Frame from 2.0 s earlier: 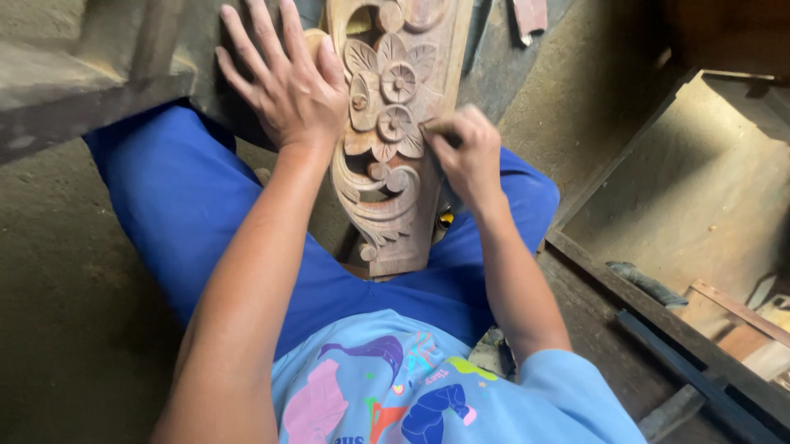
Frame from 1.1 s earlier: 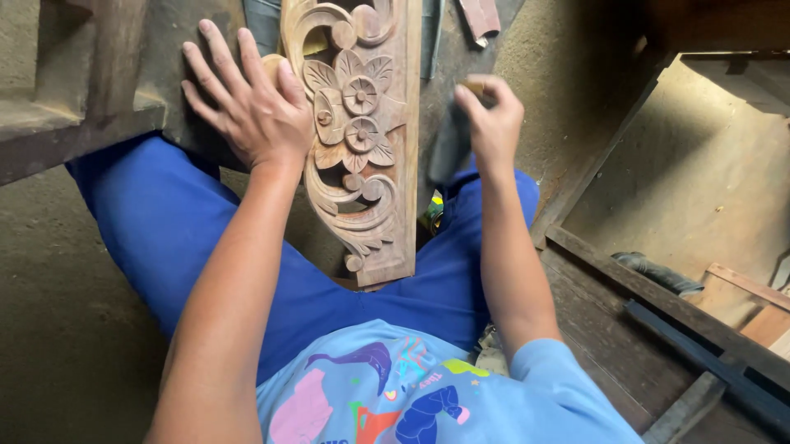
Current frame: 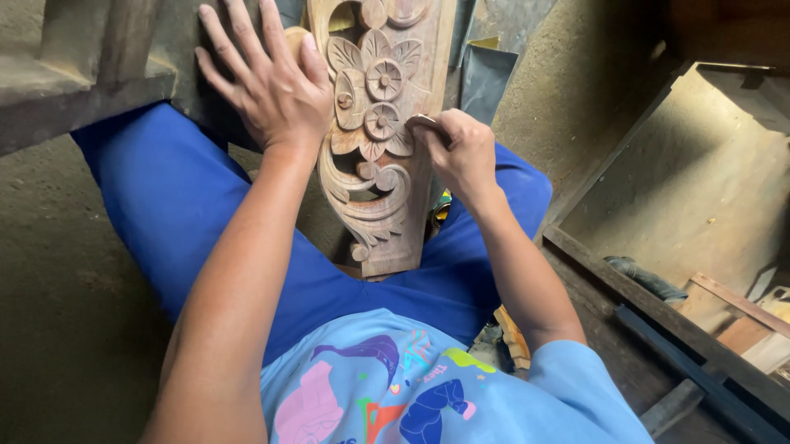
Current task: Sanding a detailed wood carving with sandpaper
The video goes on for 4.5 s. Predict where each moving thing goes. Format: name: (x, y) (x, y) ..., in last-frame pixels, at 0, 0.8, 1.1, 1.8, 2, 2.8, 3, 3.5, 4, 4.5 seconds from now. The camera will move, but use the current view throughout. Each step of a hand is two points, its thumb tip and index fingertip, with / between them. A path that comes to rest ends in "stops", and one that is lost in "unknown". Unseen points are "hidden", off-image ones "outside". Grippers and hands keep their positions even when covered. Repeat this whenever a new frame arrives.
small reddish-pink sandpaper piece: (426, 122) (429, 138) (417, 137) (448, 132) (428, 132) (424, 120) (426, 122) (425, 179) (469, 190) hidden
left hand: (309, 43)/outside (310, 42)/(265, 3) (311, 40)/outside (314, 41)/outside (314, 39)/outside (308, 39)/outside (307, 39)/outside (307, 48)/(262, 4) (328, 65)/(312, 17) (403, 184)/(409, 156)
right hand: (422, 136)/(422, 128) (439, 139)/(430, 129) (423, 138)/(413, 126) (459, 135)/(452, 122) (436, 133)/(426, 122) (423, 128)/(428, 122) (422, 131)/(430, 134) (423, 174)/(428, 179) (476, 169)/(474, 168) outside

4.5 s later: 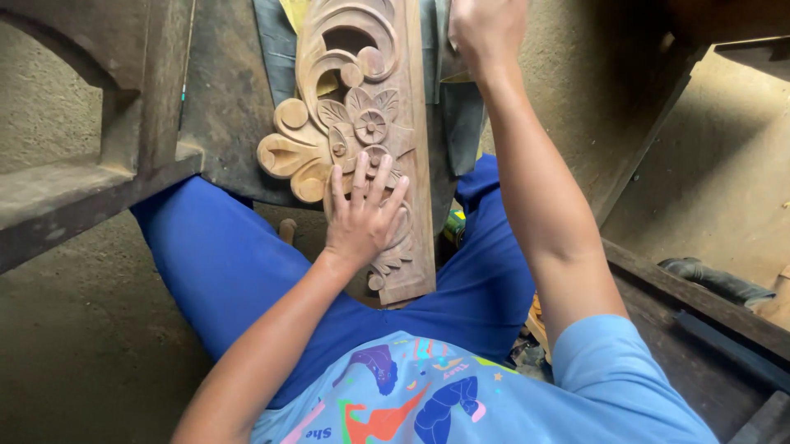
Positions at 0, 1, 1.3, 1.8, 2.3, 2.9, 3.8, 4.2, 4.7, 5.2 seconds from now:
yellow-backed sandpaper sheet: hidden (438, 281) (438, 289) (439, 214) (416, 148) (421, 154) (429, 162) (435, 155) (424, 167) (413, 144)
left hand: (403, 202)/(405, 176) (422, 315)/(391, 305) (413, 279)/(394, 300) (361, 198)/(357, 212) (306, 60)/(282, 44) (309, 59)/(286, 44) stops
right hand: (490, 0)/(489, 5) (422, 301)/(441, 246) (451, 263)/(453, 253) (431, 193)/(439, 189) (405, 143)/(421, 145) (416, 129)/(425, 130) (413, 137)/(420, 135) (428, 125)/(434, 125) (416, 147)/(431, 152) (409, 141)/(421, 142)

